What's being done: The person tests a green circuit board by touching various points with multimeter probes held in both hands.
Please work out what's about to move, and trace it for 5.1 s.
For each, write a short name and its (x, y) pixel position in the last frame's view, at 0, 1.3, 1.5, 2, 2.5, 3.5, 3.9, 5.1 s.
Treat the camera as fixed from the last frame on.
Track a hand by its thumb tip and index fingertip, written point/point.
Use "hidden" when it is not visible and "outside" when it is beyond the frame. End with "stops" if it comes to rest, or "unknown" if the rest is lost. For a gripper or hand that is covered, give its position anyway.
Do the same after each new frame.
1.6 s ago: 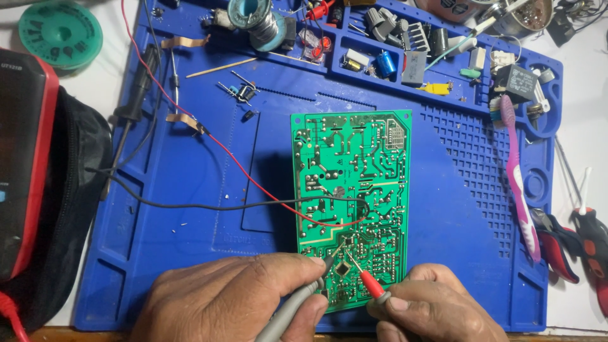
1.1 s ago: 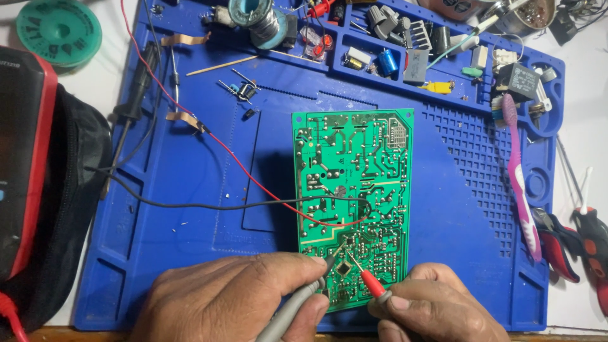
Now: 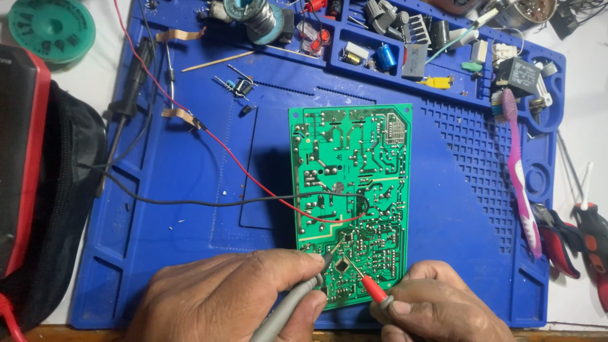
right hand: (384, 302)/(417, 334) (385, 304)/(425, 329) (382, 303)/(428, 328) (385, 306)/(426, 320) (383, 305)/(425, 330) (384, 301)/(428, 330) (390, 298)/outside (399, 333)/(391, 295)

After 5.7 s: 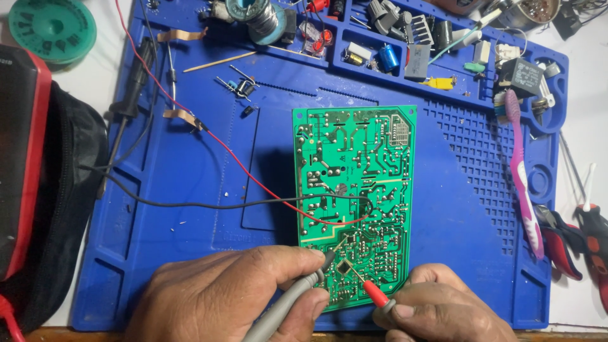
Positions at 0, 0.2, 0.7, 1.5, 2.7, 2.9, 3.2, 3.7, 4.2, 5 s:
red-tipped multimeter probe: (381, 299) (381, 298) (381, 299) (382, 299) (381, 299) (381, 299) (382, 302) (381, 302) (381, 303) (397, 283)
right hand: (397, 308)/(421, 311) (398, 308)/(418, 315) (396, 306)/(400, 337) (397, 307)/(403, 338) (404, 327)/(387, 312) (402, 317)/(392, 323) (406, 322)/(385, 314) (406, 322)/(388, 315) (404, 335)/(392, 304) (401, 320)/(417, 288)

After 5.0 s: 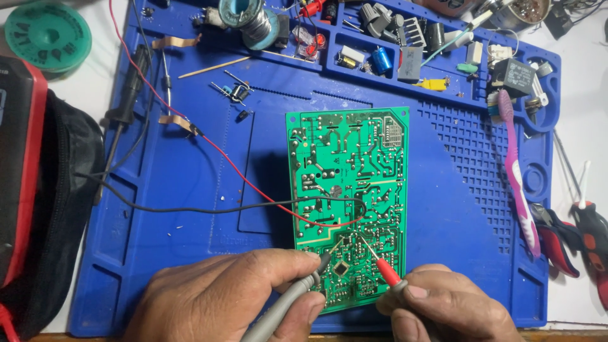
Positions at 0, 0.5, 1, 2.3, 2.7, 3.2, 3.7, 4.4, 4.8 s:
red-tipped multimeter probe: (393, 279) (389, 276) (399, 275) (370, 310) (377, 313) (413, 310) (411, 308) (409, 310) (404, 308)
grey multimeter probe with black tip: (295, 291) (294, 290) (293, 289) (322, 302) (329, 313) (336, 310) (342, 301) (343, 300) (343, 294)
left hand: (315, 298)/(309, 258) (316, 297)/(308, 258) (314, 293)/(309, 256) outside/(321, 293) outside/(325, 318) outside/(335, 319) (326, 338)/(338, 308) (317, 335)/(338, 302) (332, 334)/(335, 300)
right hand: (398, 316)/(413, 283) (394, 311)/(405, 278) (410, 303)/(422, 284) (375, 336)/(376, 307) outside/(391, 311) (408, 318)/(423, 300) (399, 317)/(421, 298) (402, 324)/(421, 299) (401, 316)/(416, 297)

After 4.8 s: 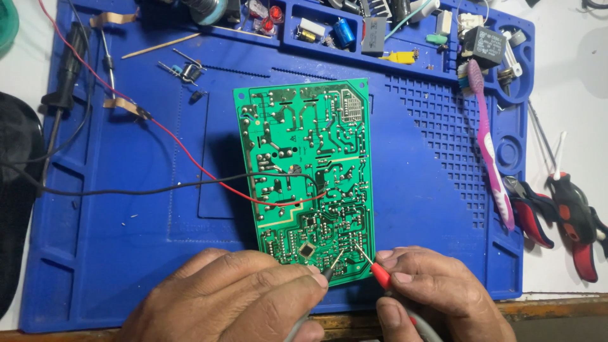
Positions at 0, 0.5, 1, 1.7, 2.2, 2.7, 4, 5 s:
red-tipped multimeter probe: (389, 288) (383, 285) (381, 284) (381, 283) (371, 287) stops
grey multimeter probe with black tip: (325, 277) (320, 277) (319, 277) (314, 272) (310, 284) (304, 291) (292, 282) (292, 282)
left hand: (315, 318)/(317, 284) (317, 313)/(313, 283) (314, 318)/(312, 287) (299, 305)/(310, 277) (304, 306)/(308, 294) (300, 316)/(301, 302) (288, 303)/(293, 298) (287, 299)/(292, 297)
right hand: (388, 296)/(401, 277) (379, 295)/(391, 278) (376, 294)/(390, 278) (378, 294)/(390, 276) (363, 310)/(385, 284) (364, 299)/(381, 279) stops

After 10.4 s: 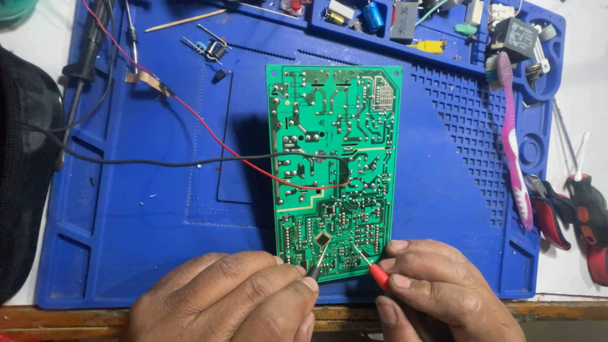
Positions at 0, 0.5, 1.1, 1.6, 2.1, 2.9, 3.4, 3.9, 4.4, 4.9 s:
grey multimeter probe with black tip: (312, 275) (312, 274) (311, 275) (311, 274) (312, 273) (312, 276) (313, 276) (313, 276) (312, 275) (319, 284)
left hand: (309, 296)/(312, 289) (308, 295)/(311, 288) (307, 294)/(310, 288) (305, 293)/(309, 288) (309, 294)/(310, 289) (312, 296)/(311, 292) (309, 295)/(309, 291) (310, 291)/(311, 291) (308, 288)/(309, 292) (319, 306)/(318, 296)

